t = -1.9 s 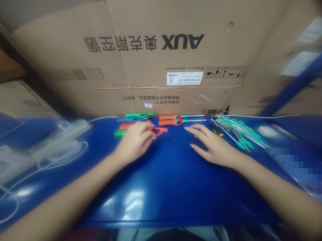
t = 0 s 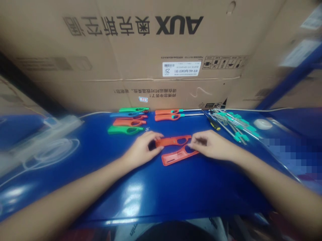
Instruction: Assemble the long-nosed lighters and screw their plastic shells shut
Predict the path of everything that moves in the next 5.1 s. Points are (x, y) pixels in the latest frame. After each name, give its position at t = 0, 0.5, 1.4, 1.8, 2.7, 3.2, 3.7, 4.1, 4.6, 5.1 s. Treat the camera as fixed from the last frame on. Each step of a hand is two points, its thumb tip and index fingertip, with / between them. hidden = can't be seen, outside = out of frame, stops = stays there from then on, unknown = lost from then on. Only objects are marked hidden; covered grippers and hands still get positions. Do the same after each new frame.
red plastic lighter shell half: (174, 141) (171, 142) (166, 138) stops
red plastic lighter shell half: (179, 156) (177, 156) (176, 155) (176, 156) (177, 155) (174, 154) (169, 152) (165, 154) stops
metal lighter nozzle with teal collar and wires: hidden hidden hidden hidden hidden (234, 112) (212, 122) (201, 137) (198, 143) (196, 150)
left hand: (162, 146)/(164, 138) (163, 147)/(165, 140) (163, 152)/(170, 148) (162, 154)/(171, 148) (161, 154)/(170, 149) (157, 154)/(167, 150) (152, 153)/(163, 151) (147, 153)/(157, 151) (166, 155)/(169, 140) (170, 157)/(177, 148)
right hand: (188, 144)/(194, 150) (187, 150)/(185, 145) (186, 152)/(186, 150) (185, 151)/(185, 149) (228, 123)/(227, 119) (233, 118)/(232, 116) (205, 123)/(207, 121) (192, 139)/(198, 137) (187, 146)/(192, 146) (183, 150)/(179, 154)

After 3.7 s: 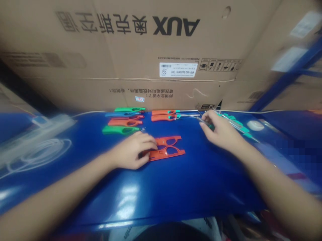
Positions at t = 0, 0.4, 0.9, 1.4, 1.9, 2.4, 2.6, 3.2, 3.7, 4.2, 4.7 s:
metal lighter nozzle with teal collar and wires: (207, 123) (196, 138) (194, 144) (191, 151) (191, 153) (191, 154) (192, 158) (194, 153) (194, 146) stops
left hand: (147, 154)/(159, 152) (143, 154)/(152, 152) (161, 156)/(165, 141) (166, 158)/(173, 149) (166, 160)/(174, 151) (164, 154)/(170, 147) (166, 157)/(169, 146) (160, 149)/(165, 143) (159, 147)/(162, 143) (157, 148)/(159, 145) (157, 145)/(158, 141)
right hand: (201, 124)/(203, 122) (188, 139)/(194, 138) (183, 147)/(188, 147) (179, 151)/(175, 155) (179, 154)/(195, 160) (177, 156)/(185, 164) (178, 151)/(183, 162) (179, 142)/(188, 158) (181, 147)/(184, 149) (182, 148)/(182, 149) (182, 147)/(181, 146)

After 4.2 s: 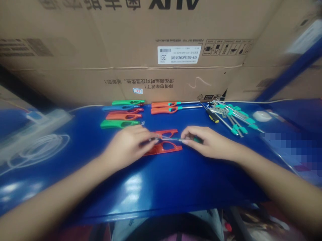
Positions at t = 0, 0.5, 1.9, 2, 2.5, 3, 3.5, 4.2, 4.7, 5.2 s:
metal lighter nozzle with teal collar and wires: (196, 140) (196, 139) (195, 143) (195, 143) (195, 146) (194, 147) (193, 143) (190, 147) stops
left hand: (157, 142)/(159, 139) (156, 139)/(158, 134) (156, 147)/(159, 145) (156, 148)/(159, 146) (156, 148)/(158, 147) (157, 148)/(159, 146) (157, 148)/(159, 146) (160, 150)/(162, 151) (163, 148)/(161, 152) (163, 147)/(157, 153)
right hand: (184, 141)/(183, 142) (184, 141)/(183, 140) (184, 147)/(181, 148) (184, 147)/(181, 148) (184, 150)/(180, 150) (183, 150)/(183, 151) (180, 148)/(184, 150) (180, 152)/(176, 149) (179, 154)/(176, 152) (179, 154)/(178, 153)

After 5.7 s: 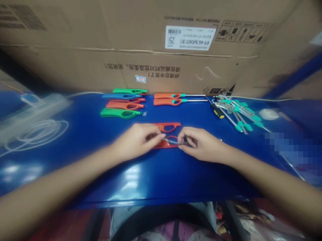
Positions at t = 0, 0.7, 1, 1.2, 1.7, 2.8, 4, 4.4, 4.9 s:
left hand: (164, 138)/(159, 142) (165, 138)/(161, 142) (165, 138)/(161, 142) (165, 139)/(162, 142) (163, 140)/(163, 141) (164, 141)/(164, 141) (163, 146)/(175, 139) (163, 146)/(171, 144) (162, 146)/(171, 144)

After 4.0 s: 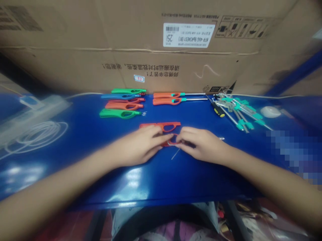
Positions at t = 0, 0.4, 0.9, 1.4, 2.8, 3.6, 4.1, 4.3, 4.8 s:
red plastic lighter shell half: (167, 143) (167, 143) (167, 143) (167, 143) (167, 145) (169, 146) (169, 146) (170, 147) (172, 147)
left hand: (163, 147)/(175, 139) (163, 147)/(171, 144) (162, 146)/(171, 144) (163, 147)/(172, 145) (166, 144)/(167, 145) (168, 151)/(167, 146) (167, 151)/(168, 146) (168, 151)/(170, 147) (171, 152)/(173, 146)

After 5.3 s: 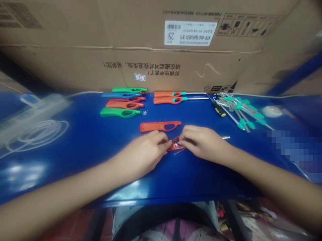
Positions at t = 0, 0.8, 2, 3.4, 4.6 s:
metal lighter nozzle with teal collar and wires: (199, 141) (196, 149) (198, 141) (199, 139) (201, 139)
left hand: (168, 150)/(172, 146) (165, 149)/(174, 147) (161, 150)/(176, 147) (166, 147)/(172, 143) (165, 147)/(177, 143)
right hand: (181, 141)/(183, 144) (187, 152)/(183, 153) (188, 141)/(190, 144) (181, 138)/(180, 142) (186, 140)/(178, 138)

